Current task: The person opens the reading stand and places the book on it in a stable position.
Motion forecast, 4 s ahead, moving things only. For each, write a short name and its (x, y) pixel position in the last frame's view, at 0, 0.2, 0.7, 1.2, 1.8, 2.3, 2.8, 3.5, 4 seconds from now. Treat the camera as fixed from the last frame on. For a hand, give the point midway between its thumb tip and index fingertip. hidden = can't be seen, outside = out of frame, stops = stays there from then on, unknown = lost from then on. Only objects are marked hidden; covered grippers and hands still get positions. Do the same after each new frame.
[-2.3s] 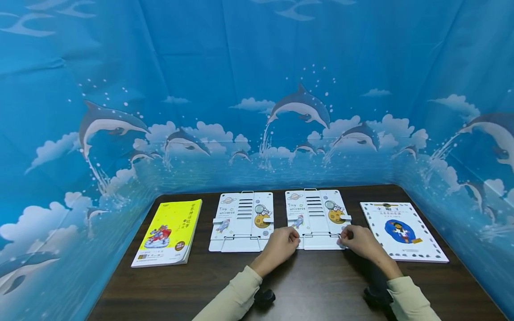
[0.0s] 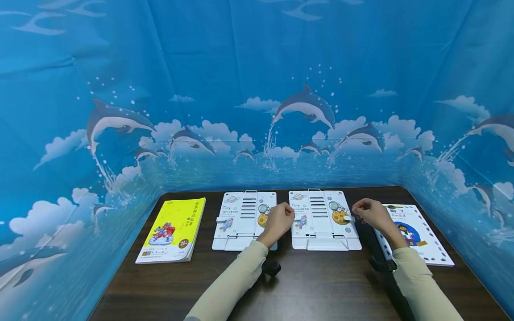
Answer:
white reading stand with space cartoons: (320, 218) (320, 218) (321, 219) (322, 218) (324, 212) (325, 213) (321, 216) (308, 225) (308, 230)
left hand: (287, 213) (286, 212) (286, 212) (285, 209) (288, 200) (290, 202) (289, 192) (291, 184) (293, 186)
right hand: (349, 210) (348, 214) (345, 214) (346, 213) (349, 196) (352, 198) (348, 215) (306, 236) (301, 242)

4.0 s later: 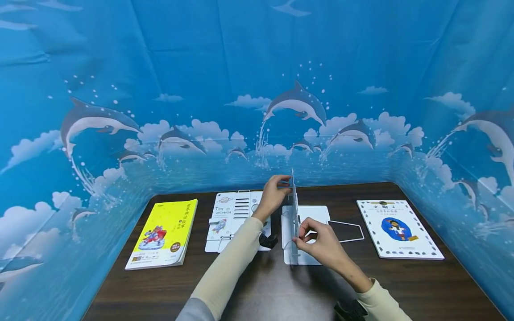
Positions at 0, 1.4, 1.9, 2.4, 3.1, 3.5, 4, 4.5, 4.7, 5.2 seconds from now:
white reading stand with space cartoons: (299, 226) (300, 223) (300, 225) (306, 220) (311, 209) stops
left hand: (285, 184) (293, 235) (290, 233) (281, 221) (276, 195) stops
right hand: (291, 239) (299, 186) (290, 174) (311, 173) (335, 180) (338, 183) (335, 199) (312, 273) (314, 273) (314, 268)

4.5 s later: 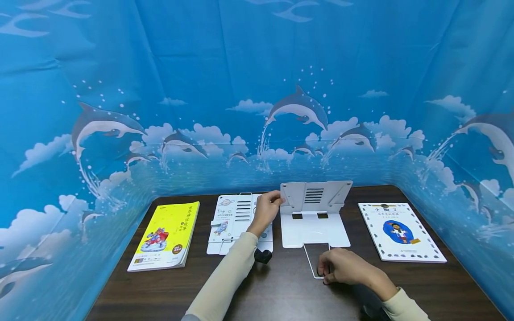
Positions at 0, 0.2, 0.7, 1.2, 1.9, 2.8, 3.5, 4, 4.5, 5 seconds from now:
left hand: (280, 197) (280, 197) (280, 197) (280, 197) (280, 199) (280, 207) (280, 207) (286, 219) (305, 235) (320, 240)
right hand: (317, 279) (319, 279) (319, 274) (316, 233) (318, 231) (322, 228) (349, 200) (341, 186) (319, 176) (301, 178)

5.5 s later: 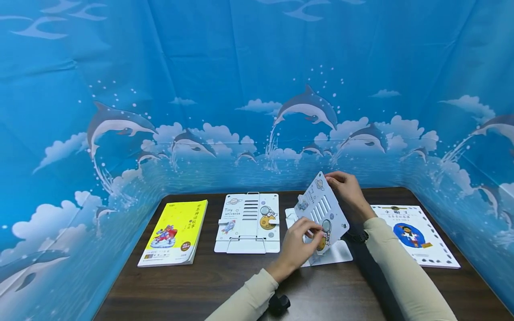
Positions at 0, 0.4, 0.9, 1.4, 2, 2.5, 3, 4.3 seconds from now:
white reading stand with space cartoons: (320, 218) (321, 219) (321, 219) (321, 219) (321, 219) (322, 215) (323, 206) (322, 204)
left hand: (317, 232) (304, 207) (299, 191) (304, 187) (302, 188) (290, 190) (288, 195) (315, 207)
right hand: (320, 177) (331, 192) (342, 211) (337, 234) (339, 234) (354, 212) (352, 190) (411, 219)

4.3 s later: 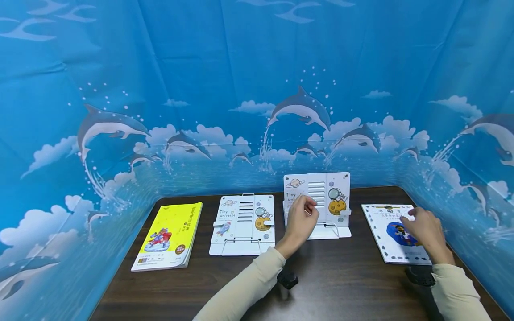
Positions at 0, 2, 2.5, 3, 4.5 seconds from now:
white book with blue circle on cover: (402, 234) (390, 255) (383, 239) (364, 217) (320, 184)
left hand: (310, 208) (359, 257) (350, 243) (333, 216) (292, 188)

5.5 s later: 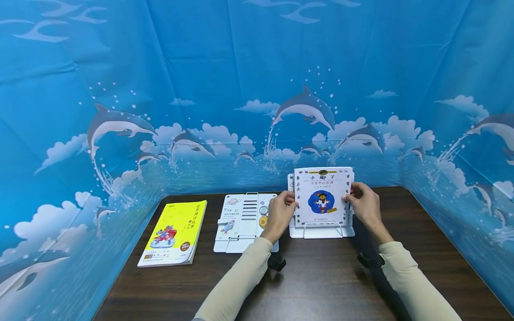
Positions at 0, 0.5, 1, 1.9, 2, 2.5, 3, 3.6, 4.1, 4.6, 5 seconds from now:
left hand: (291, 199) (291, 203) (290, 204) (251, 216) (245, 218) (224, 233) (224, 245) (222, 248) (221, 248) (213, 230) (213, 218)
right hand: (342, 190) (343, 193) (343, 192) (291, 219) (282, 223) (261, 239) (259, 246) (257, 250) (257, 249) (270, 223) (269, 223)

